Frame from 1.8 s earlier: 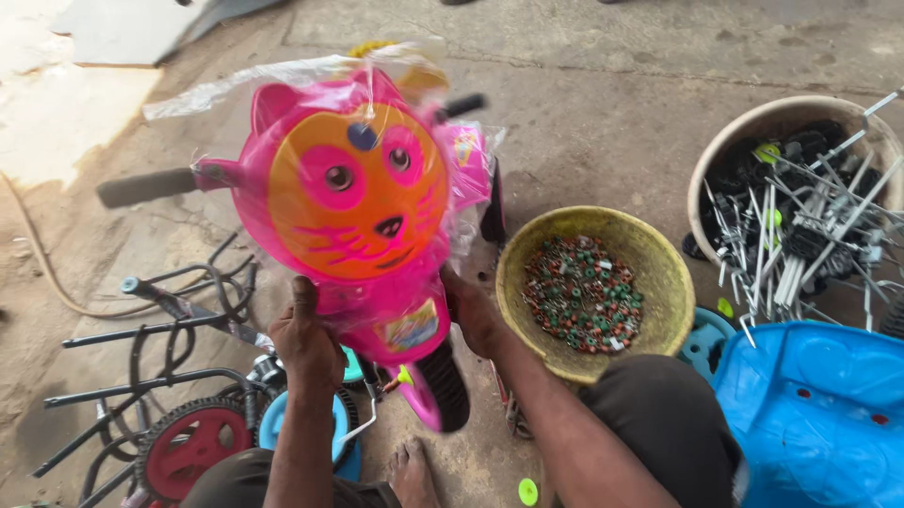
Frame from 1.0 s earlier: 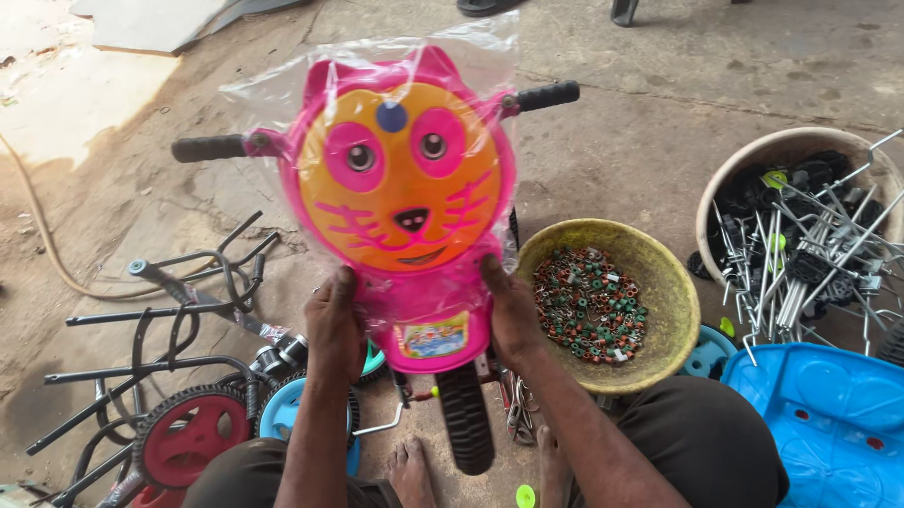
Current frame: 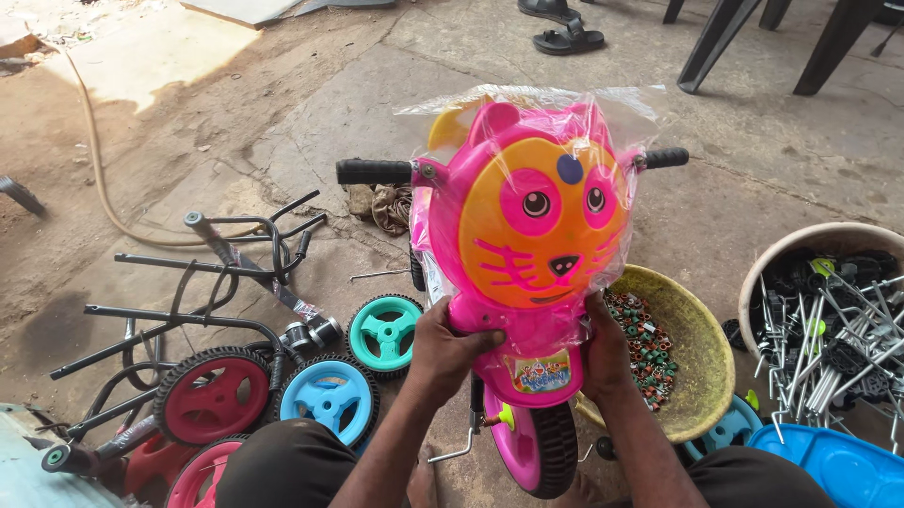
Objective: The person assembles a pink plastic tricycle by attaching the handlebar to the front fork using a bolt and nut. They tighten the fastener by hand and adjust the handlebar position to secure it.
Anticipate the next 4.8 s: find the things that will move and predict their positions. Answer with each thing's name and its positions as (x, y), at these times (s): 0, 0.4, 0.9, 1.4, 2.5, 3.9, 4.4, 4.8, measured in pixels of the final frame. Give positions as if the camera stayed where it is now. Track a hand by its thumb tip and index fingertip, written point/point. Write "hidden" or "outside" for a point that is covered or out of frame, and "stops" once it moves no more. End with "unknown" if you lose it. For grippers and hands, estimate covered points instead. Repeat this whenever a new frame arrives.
pink plastic tricycle with cat face: (520, 268) (519, 267) (519, 274) (523, 273) (524, 280) (525, 264) (537, 264) (552, 264)
left hand: (501, 335)/(489, 308) (503, 327)/(486, 303) (505, 342)/(484, 318) (515, 354)/(499, 328) (482, 363)/(503, 326) (452, 330)/(467, 306) (463, 310)/(472, 291) (364, 332)/(381, 345)
right hand: (596, 290)/(559, 275) (588, 302)/(554, 285) (594, 309)/(560, 291) (595, 321)/(561, 306) (587, 327)/(556, 313) (513, 349)/(523, 348) (510, 345)/(527, 343) (567, 345)/(582, 333)

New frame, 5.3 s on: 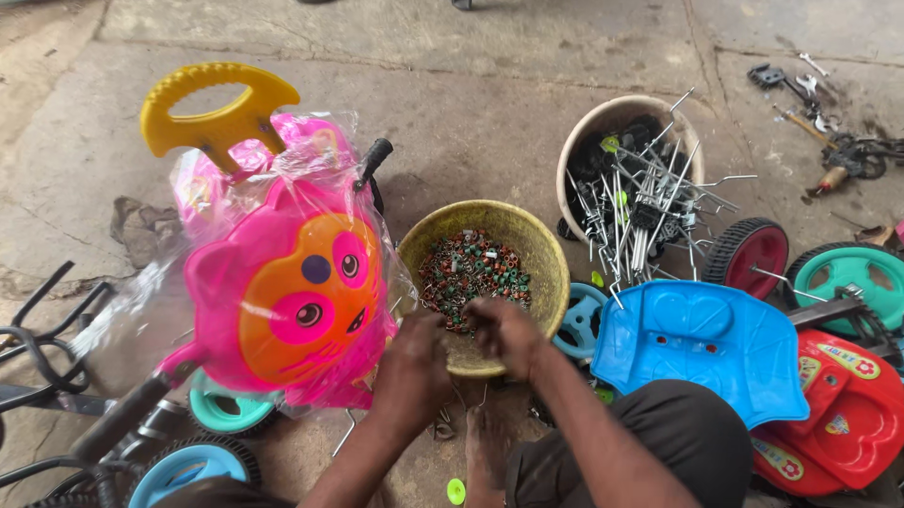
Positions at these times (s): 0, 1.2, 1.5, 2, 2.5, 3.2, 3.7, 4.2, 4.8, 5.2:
left hand: (438, 342)/(439, 319) (483, 455)/(477, 438) (488, 471)/(483, 453) (511, 430)/(498, 424) (507, 459)/(507, 452) (523, 482)/(520, 456) (505, 422)/(500, 411) (485, 401)/(491, 405) (505, 466)/(493, 464) (509, 486)/(494, 471)
right hand: (468, 293)/(457, 305) (476, 331)/(466, 326) (524, 311)/(522, 305) (572, 253)/(569, 237) (485, 320)/(474, 321) (487, 343)/(479, 336) (524, 319)/(528, 304) (484, 409)/(474, 390) (480, 335)/(470, 326) (487, 351)/(479, 354)

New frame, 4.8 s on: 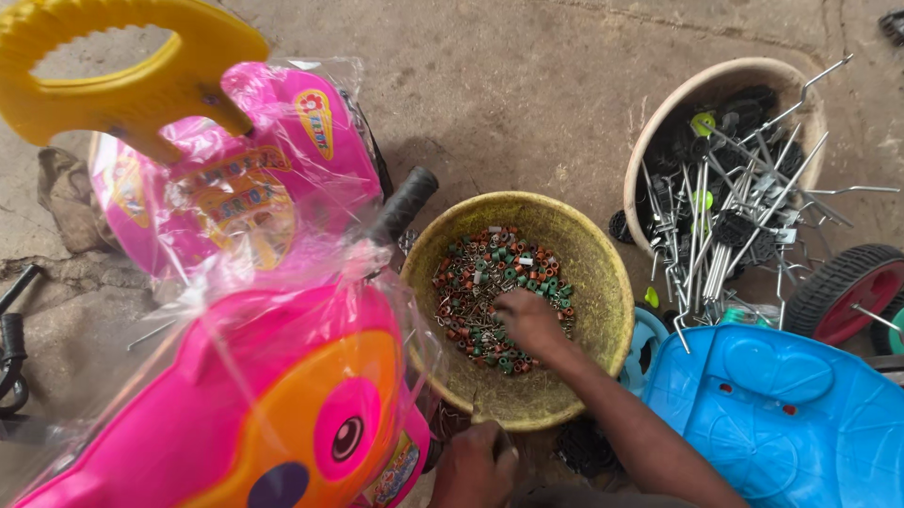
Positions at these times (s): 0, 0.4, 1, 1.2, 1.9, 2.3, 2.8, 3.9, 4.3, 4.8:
left hand: (510, 451)/(497, 445) (513, 472)/(497, 453) (515, 478)/(503, 456) (515, 476)/(502, 452) (522, 462)/(508, 447) (513, 464)/(501, 442) (519, 473)/(505, 448) (507, 396)/(508, 403) (510, 425)/(502, 431) (489, 422)/(497, 437)
right hand: (493, 307)/(483, 296) (499, 325)/(489, 325) (499, 281)/(487, 277) (482, 287)/(464, 279) (555, 280)/(549, 274) (503, 294)/(466, 272) (554, 298)/(553, 301) (514, 386)/(516, 381) (519, 407)/(510, 391) (496, 324)/(489, 318)

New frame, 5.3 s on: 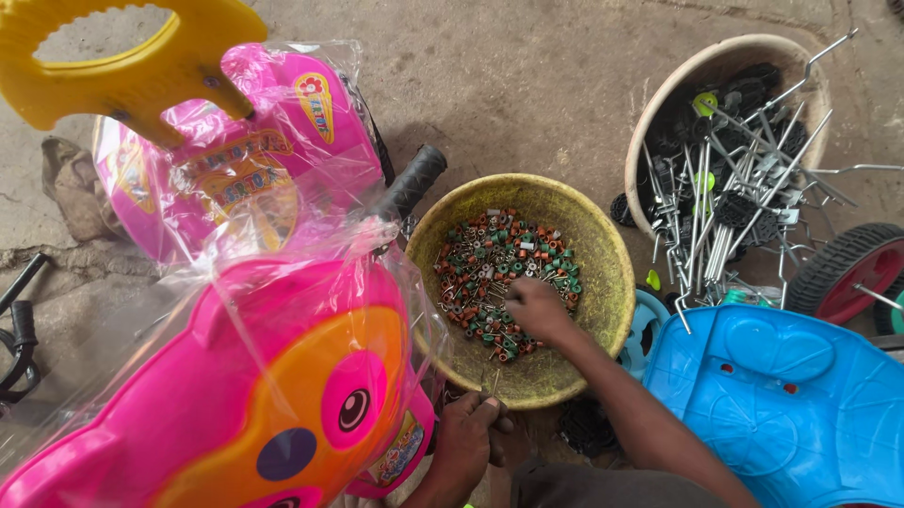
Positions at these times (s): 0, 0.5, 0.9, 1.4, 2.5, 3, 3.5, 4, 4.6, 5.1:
thin metal bolt: (496, 381) (495, 366) (501, 373) (501, 368) (507, 376) (507, 372) (509, 375) (496, 385) (477, 361) (450, 280)
left hand: (494, 402)/(503, 414) (490, 382)/(498, 399) (499, 389)/(502, 406) (497, 389)/(505, 395) (498, 389)/(504, 402) (498, 386)/(504, 398) (496, 392)/(505, 399) (488, 403)/(491, 420) (497, 378)/(505, 387) (453, 295)/(474, 295)
right hand: (504, 307)/(502, 305) (499, 355)/(504, 350) (509, 374)/(504, 364) (507, 357)/(489, 335) (508, 394)/(493, 379) (508, 390)/(494, 374) (516, 307)/(512, 284) (444, 320)/(440, 314) (467, 292)/(471, 293) (609, 143)/(584, 159)

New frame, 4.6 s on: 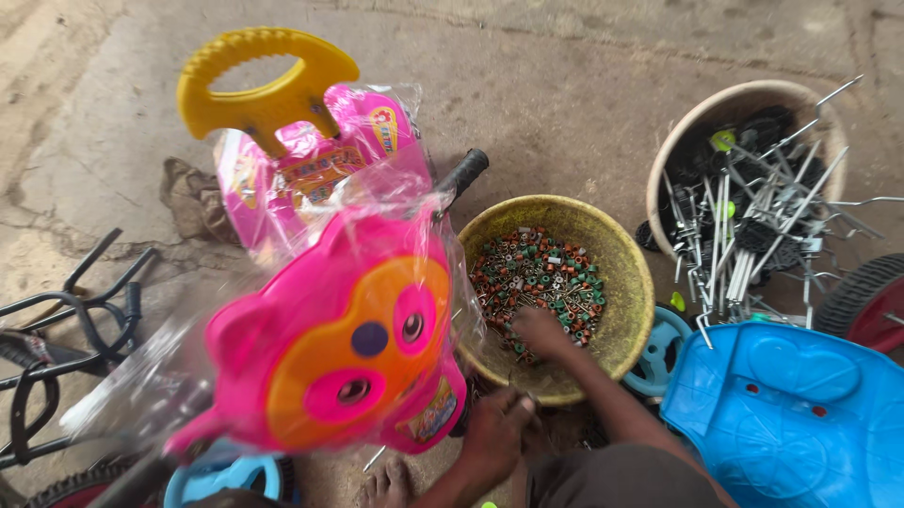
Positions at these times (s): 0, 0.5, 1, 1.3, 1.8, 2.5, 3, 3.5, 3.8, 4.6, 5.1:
pink plastic tricycle with cat face: (325, 282) (325, 282) (325, 282) (325, 282) (328, 280) (339, 283) (333, 288) (337, 296) (351, 270) (424, 250) (451, 248)
thin metal bolt: (510, 384) (489, 296) (431, 332) (420, 342) hidden hidden hidden hidden hidden hidden hidden
left hand: (529, 402)/(536, 412) (492, 309)/(510, 311) (434, 354)/(443, 354) (372, 333)/(341, 327) (401, 313)/(391, 296) (407, 306)/(404, 290) (348, 295)/(372, 280) (397, 297)/(415, 274) (429, 284)/(439, 259) (545, 270)/(543, 250) (573, 258)/(561, 240)
right hand: (503, 318)/(506, 320) (634, 178)/(613, 192) (424, 350)/(415, 344) (418, 335)/(411, 324) (390, 343)/(391, 324) (390, 315)/(394, 308) (399, 303)/(404, 292) (411, 304)/(413, 291) (453, 286)/(453, 273) (570, 220)/(569, 235) (591, 216)/(593, 232)

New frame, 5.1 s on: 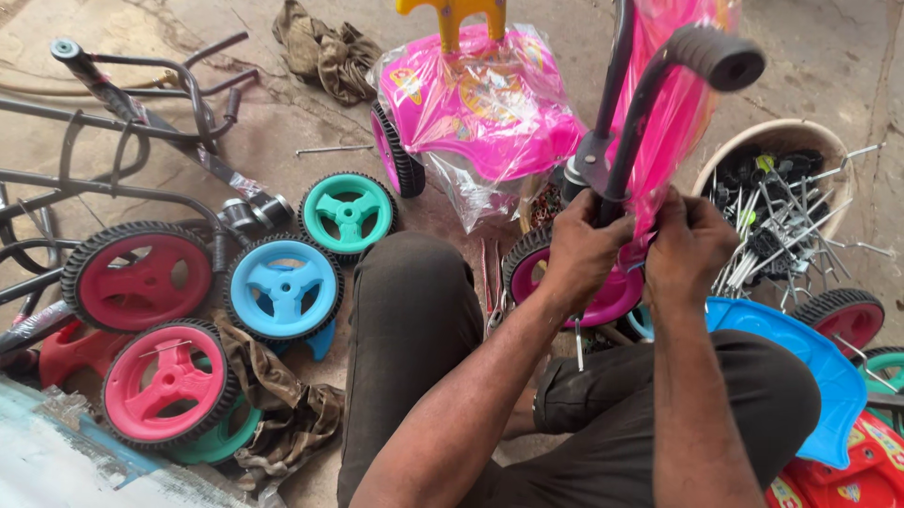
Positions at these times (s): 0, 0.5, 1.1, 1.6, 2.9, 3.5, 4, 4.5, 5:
pink plastic tricycle with cat face: (579, 155) (594, 159) (603, 156) (591, 144) (564, 138) (563, 140) (569, 137) (597, 150) (594, 136)
left hand: (643, 216)/(632, 200) (662, 204)/(653, 191) (666, 210)/(660, 194) (658, 206)/(651, 197) (576, 181)/(602, 177) (572, 182)/(595, 181) (607, 197)/(610, 169) (659, 221)/(661, 196) (660, 207)/(662, 183)
right hand: (665, 188)/(656, 206) (688, 184)/(693, 182) (700, 185)/(698, 183) (666, 208)/(675, 186) (626, 191)/(659, 168) (602, 204)/(644, 173) (627, 191)/(646, 168) (687, 203)/(701, 195) (686, 178)/(699, 175)

